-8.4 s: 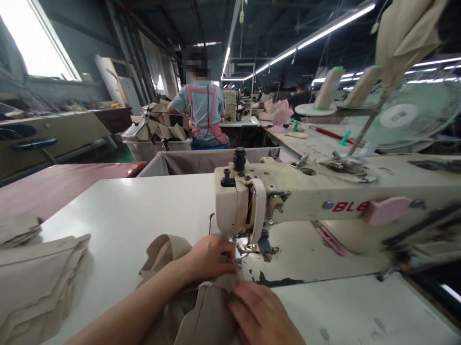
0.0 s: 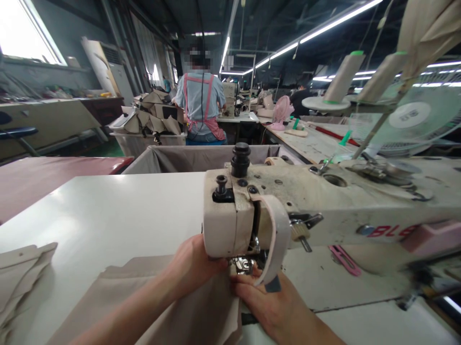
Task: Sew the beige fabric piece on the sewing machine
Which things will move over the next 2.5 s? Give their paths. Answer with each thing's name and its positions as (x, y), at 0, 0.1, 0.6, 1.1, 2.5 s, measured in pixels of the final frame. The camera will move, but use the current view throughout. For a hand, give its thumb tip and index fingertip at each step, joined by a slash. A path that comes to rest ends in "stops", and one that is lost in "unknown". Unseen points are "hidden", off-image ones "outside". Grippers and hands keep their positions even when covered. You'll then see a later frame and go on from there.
beige fabric piece: (169, 309) (144, 304) (142, 325) (144, 331) (149, 338)
left hand: (223, 263)/(220, 260) (225, 282)/(220, 261) outside/(220, 311) outside/(220, 322) outside
right hand: (239, 291)/(232, 304) (239, 291)/(232, 302) (235, 323)/(242, 285) (236, 324)/(232, 303) outside

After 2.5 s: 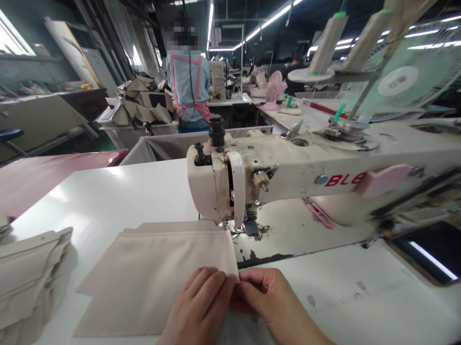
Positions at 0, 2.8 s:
beige fabric piece: (160, 276) (183, 278)
left hand: (232, 300)/(240, 283) (202, 250)/(208, 231)

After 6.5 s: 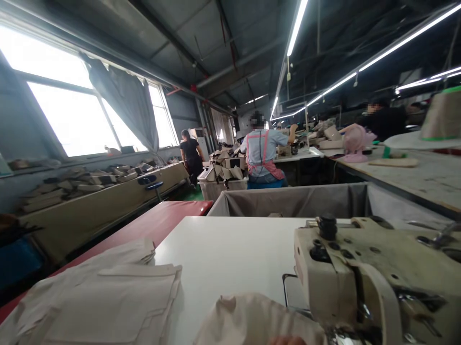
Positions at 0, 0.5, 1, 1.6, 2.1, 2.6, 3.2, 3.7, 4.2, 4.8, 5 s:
beige fabric piece: hidden hidden outside outside outside outside outside outside (256, 334) (259, 327) (254, 331)

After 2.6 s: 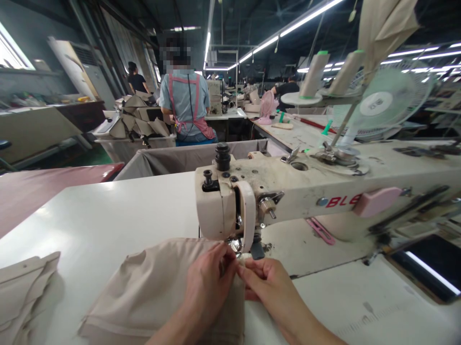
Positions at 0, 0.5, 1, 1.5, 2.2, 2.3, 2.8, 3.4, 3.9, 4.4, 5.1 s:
beige fabric piece: (164, 292) (162, 291) (163, 287) (161, 280) (164, 273) (159, 279) (161, 258) (160, 262) (156, 262) (158, 261) (160, 260)
left hand: (231, 261)/(232, 262) (223, 258)/(221, 267) (221, 251)/(227, 253) (217, 232)/(218, 235) (225, 279)/(232, 279) (231, 284)/(237, 282) (225, 260)/(231, 262) (219, 263)/(229, 266) (221, 263)/(225, 275) unknown
right hand: (234, 265)/(233, 277) (240, 289)/(227, 266) (240, 278)/(222, 258) (242, 278)/(225, 263) (248, 311)/(223, 288) (247, 312)/(222, 290) (246, 291)/(224, 264) (247, 291)/(226, 264) (249, 291)/(227, 262) (250, 288)/(228, 263) (256, 281)/(231, 262)

